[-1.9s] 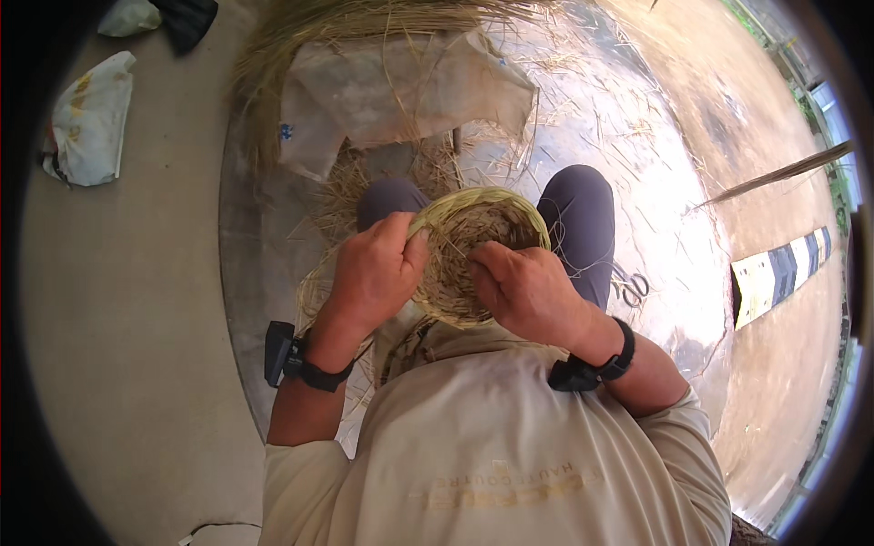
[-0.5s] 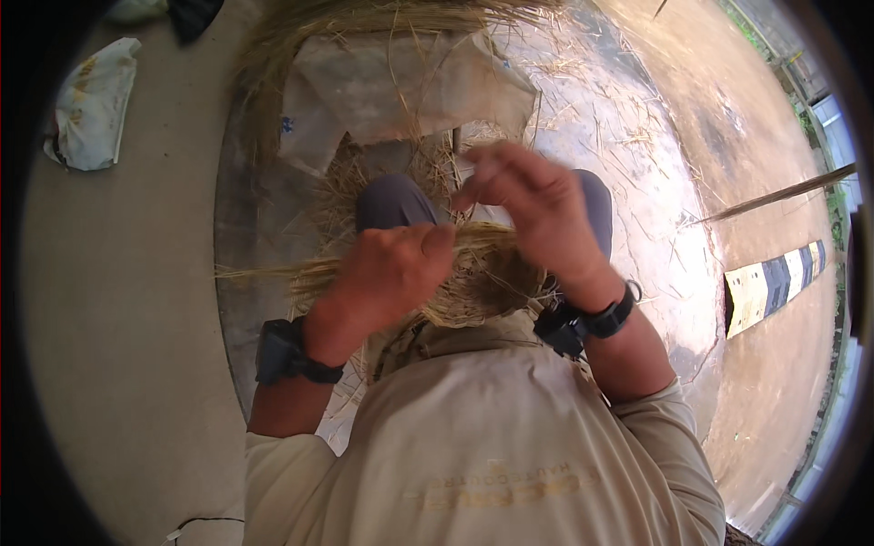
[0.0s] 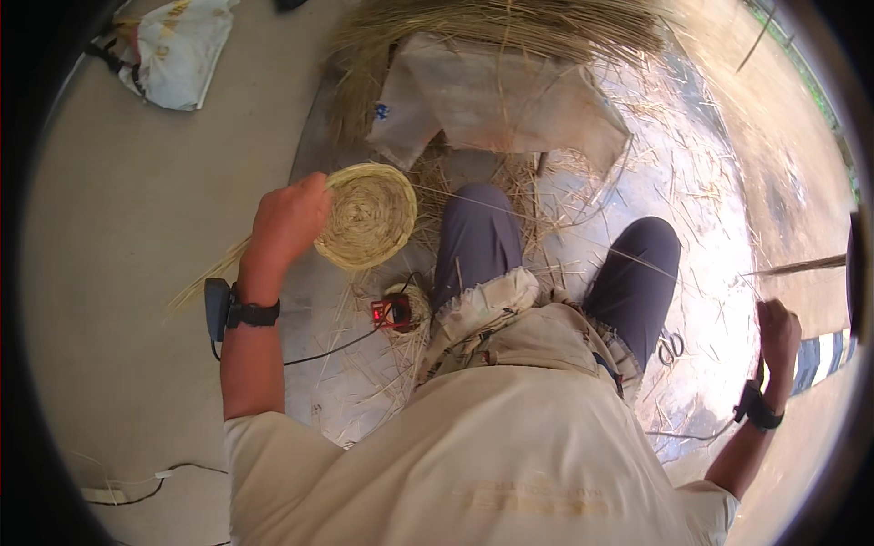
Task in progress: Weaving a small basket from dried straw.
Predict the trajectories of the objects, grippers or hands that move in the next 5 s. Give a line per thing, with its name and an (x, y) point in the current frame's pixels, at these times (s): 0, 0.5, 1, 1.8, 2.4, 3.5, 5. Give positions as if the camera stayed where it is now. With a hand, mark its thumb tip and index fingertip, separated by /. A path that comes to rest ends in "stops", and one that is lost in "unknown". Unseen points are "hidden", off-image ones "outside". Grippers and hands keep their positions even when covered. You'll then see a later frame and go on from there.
small woven straw basket: (363, 216) (527, 303) (548, 316) (577, 296) (611, 278) (657, 309) (663, 328)
metal needle with thread: (759, 292) (704, 272) (593, 242) hidden hidden hidden hidden
left hand: (329, 193)/(318, 189) (496, 255)/(491, 237) (532, 267)/(525, 253) (496, 208)/(506, 168) (408, 214)/(407, 201) (421, 235)/(421, 226) (439, 203)/(436, 199)
right hand: (769, 301)/(769, 310) (667, 264)/(659, 236) (634, 233)/(613, 256) (599, 254)/(606, 255) (650, 254)/(650, 266) (704, 296)/(705, 286) (713, 308)/(715, 299)

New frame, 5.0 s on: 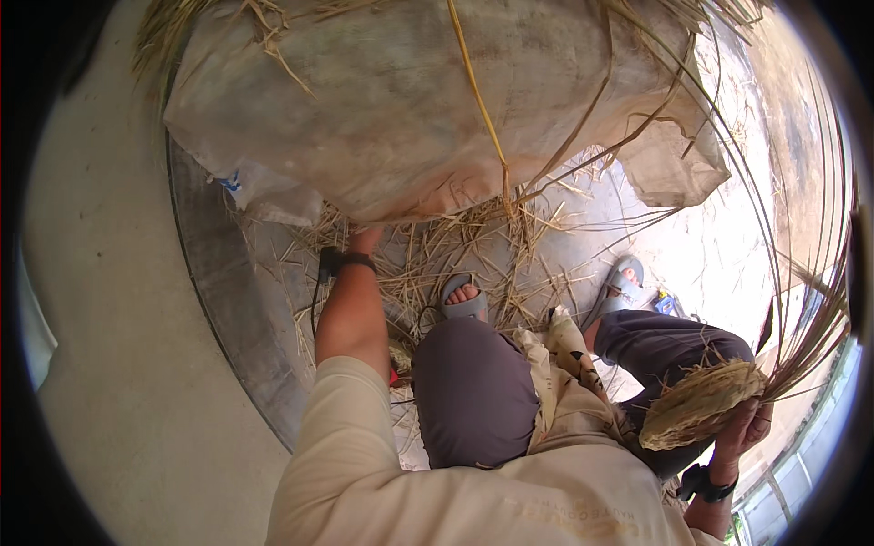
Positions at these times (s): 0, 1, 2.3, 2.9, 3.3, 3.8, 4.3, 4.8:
small woven straw basket: (701, 404) (703, 405) (701, 401) (641, 464) (596, 468) (597, 476) (588, 469) (588, 469)
bunch of dried straw: hidden hidden (349, 229) (260, 377) (418, 493) (482, 477) (535, 483) (585, 492)
left hand: (386, 206)/(379, 195) (399, 202)/(394, 188) (336, 257)/(336, 241) (270, 405)/(258, 372) (413, 509)/(410, 486) (496, 493)/(488, 470) (527, 496)/(513, 486) (577, 497)/(588, 491)
right hand: (753, 405)/(757, 377) (754, 404)/(757, 377) (753, 384)/(751, 357) (690, 410)/(698, 393) (623, 421)/(626, 398) (642, 455)/(647, 452) (666, 463)/(667, 453) (609, 545)/(643, 531)

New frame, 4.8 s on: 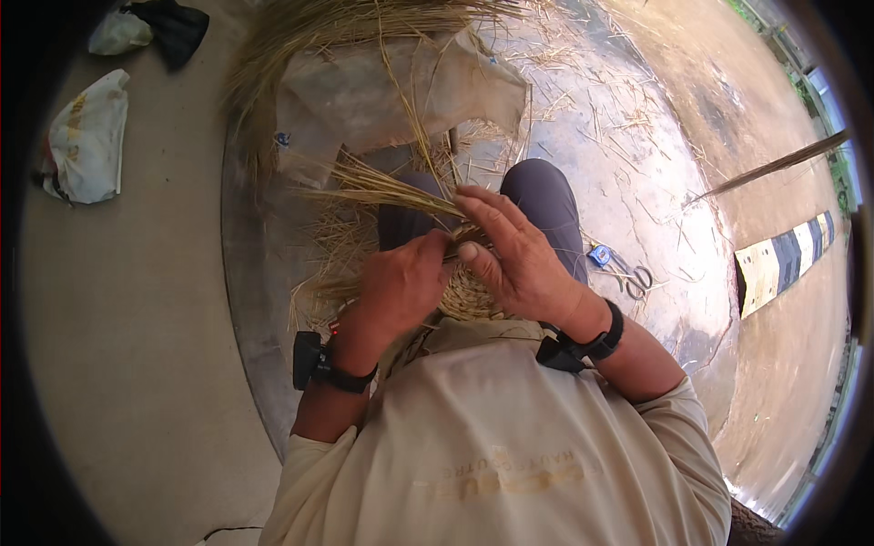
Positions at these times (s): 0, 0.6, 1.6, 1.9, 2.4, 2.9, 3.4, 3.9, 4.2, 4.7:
bunch of dried straw: (448, 246) (467, 251) (465, 264) (457, 261) (465, 260) (445, 259) (456, 230) (458, 232) (460, 230) (449, 232)
left hand: (447, 260)/(447, 239) (471, 260)/(467, 232) (459, 275)/(449, 268) (448, 275)/(438, 269) (448, 271)/(440, 266) (428, 267)/(426, 259) (449, 241)/(442, 223) (449, 235)/(436, 230) (450, 235)/(436, 231) (458, 239)/(449, 229)
right hand: (461, 258)/(462, 201) (467, 285)/(467, 271) (481, 278)/(490, 272) (475, 265)/(479, 250) (478, 218)/(469, 209) (471, 225)/(477, 216) (483, 217)/(485, 212) (481, 210)/(487, 223) (477, 210)/(481, 231) (470, 235)/(470, 229)

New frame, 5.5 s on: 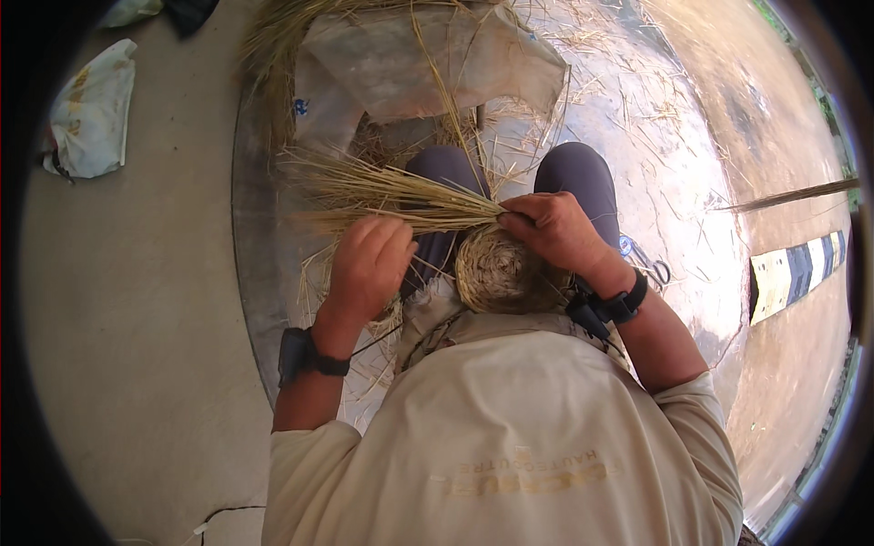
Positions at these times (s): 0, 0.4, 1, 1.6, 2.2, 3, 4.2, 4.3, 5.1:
small woven straw basket: (509, 266) (509, 270) (510, 269) (510, 270) (507, 270) (506, 267) (490, 280) (493, 280) (488, 264)
bunch of dried straw: (423, 218) (379, 211) hidden hidden hidden hidden hidden hidden hidden
left hand: (410, 252)/(411, 227) (503, 231)/(517, 184) (489, 236)/(475, 227) (482, 234)/(477, 224) (489, 237)/(468, 228) (486, 234)/(476, 223) (447, 240)/(462, 205) (451, 239)/(468, 207) (452, 242)/(451, 219)
right hand: (505, 221)/(505, 213) (506, 226)/(511, 214) (523, 239)/(511, 216) (504, 233)/(502, 215) (500, 232)/(499, 215) (536, 251)/(543, 240) (584, 219)/(576, 246) (603, 170)/(585, 198) (441, 345)/(435, 340)

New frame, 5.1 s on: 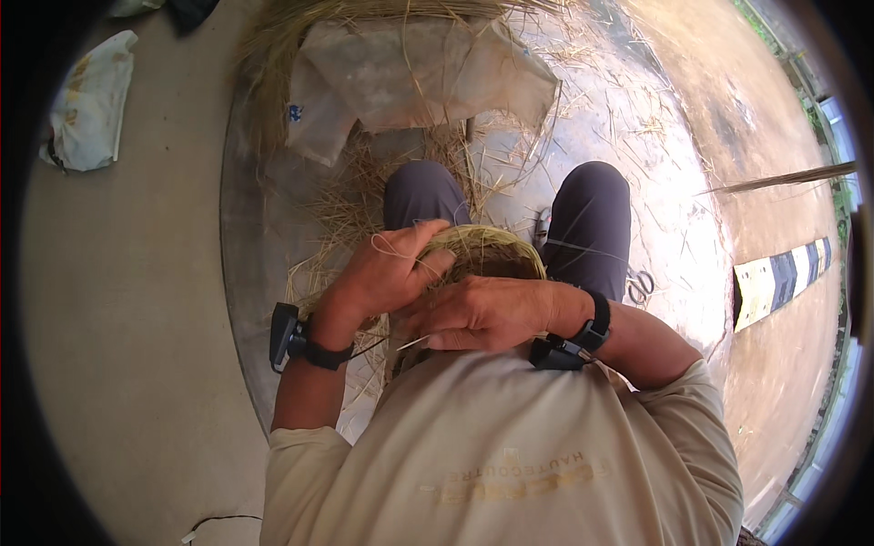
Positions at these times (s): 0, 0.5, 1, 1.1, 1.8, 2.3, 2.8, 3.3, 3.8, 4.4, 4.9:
small woven straw basket: (478, 270) (420, 218) (470, 232) (470, 232) (483, 224) (482, 229) (506, 271) (474, 257) (282, 245) (477, 292) (489, 293)
metal needle with thread: (412, 343) (435, 288) (459, 232) (451, 236) (447, 233) (429, 197) (471, 204) hidden hidden (496, 198) (539, 136)
left hand: (444, 248)/(443, 226) (368, 203)/(358, 203) (411, 214)/(401, 200) (413, 216)/(403, 203) (421, 217)/(413, 201) (428, 219)/(416, 198) (464, 244)/(471, 229) (421, 234)/(427, 207) (241, 233)/(235, 231) (434, 251)/(448, 215) (461, 247)/(484, 213)
right hand: (434, 348)/(428, 343) (698, 207)/(687, 187) (485, 270)/(485, 255) (476, 266)/(478, 254) (471, 261)/(481, 258) (469, 259)/(475, 266) (480, 198)/(494, 199) (628, 110)/(596, 94) (778, 227)/(777, 211) (521, 237)/(507, 235) (569, 119)/(539, 143)

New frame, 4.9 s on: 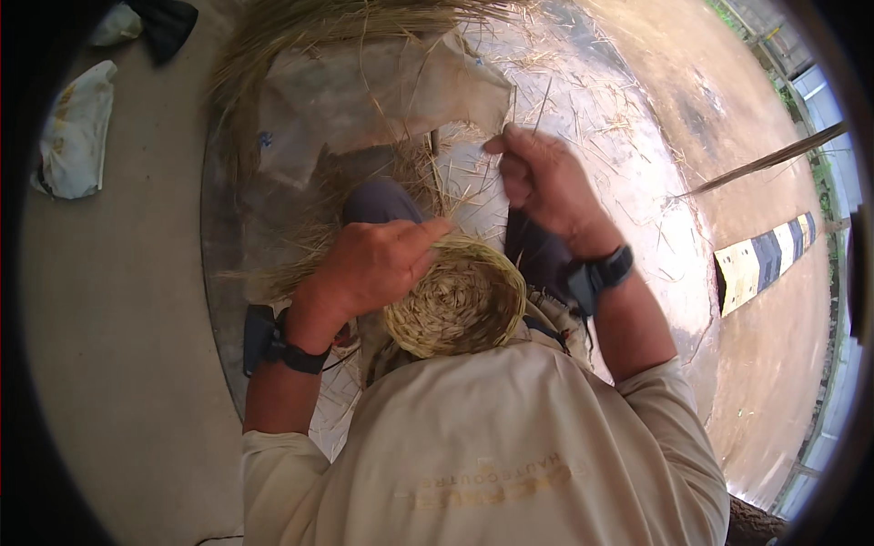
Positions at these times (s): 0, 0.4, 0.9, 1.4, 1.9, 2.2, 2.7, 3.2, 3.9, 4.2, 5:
small woven straw basket: (453, 296) (456, 292) (458, 271) (434, 267) (434, 239) (442, 246) (463, 250) (451, 266) (365, 242) (268, 259) (429, 295)
metal needle with thread: (489, 145) (522, 253) (493, 245) (462, 237) (429, 229) (421, 246) (415, 219) (409, 190) hidden hidden hidden
left hand: (424, 256)/(443, 222) (409, 255)/(404, 239) (412, 256)/(413, 234) (385, 236)/(373, 233) (378, 220)/(369, 209) (386, 228)/(377, 217) (405, 241)/(398, 222) (414, 251)/(413, 234) (316, 231)/(308, 220) (230, 251)/(222, 241) (383, 258)/(400, 219)
right hand: (516, 126)/(489, 151) (520, 213)/(526, 237) (398, 352)/(388, 344) (621, 208)/(608, 192) (476, 272)/(473, 259) (447, 273)/(454, 265) (430, 254)/(438, 253) (440, 212)/(456, 216) (675, 137)/(654, 119) (755, 193)/(753, 179) (483, 265)/(477, 269)

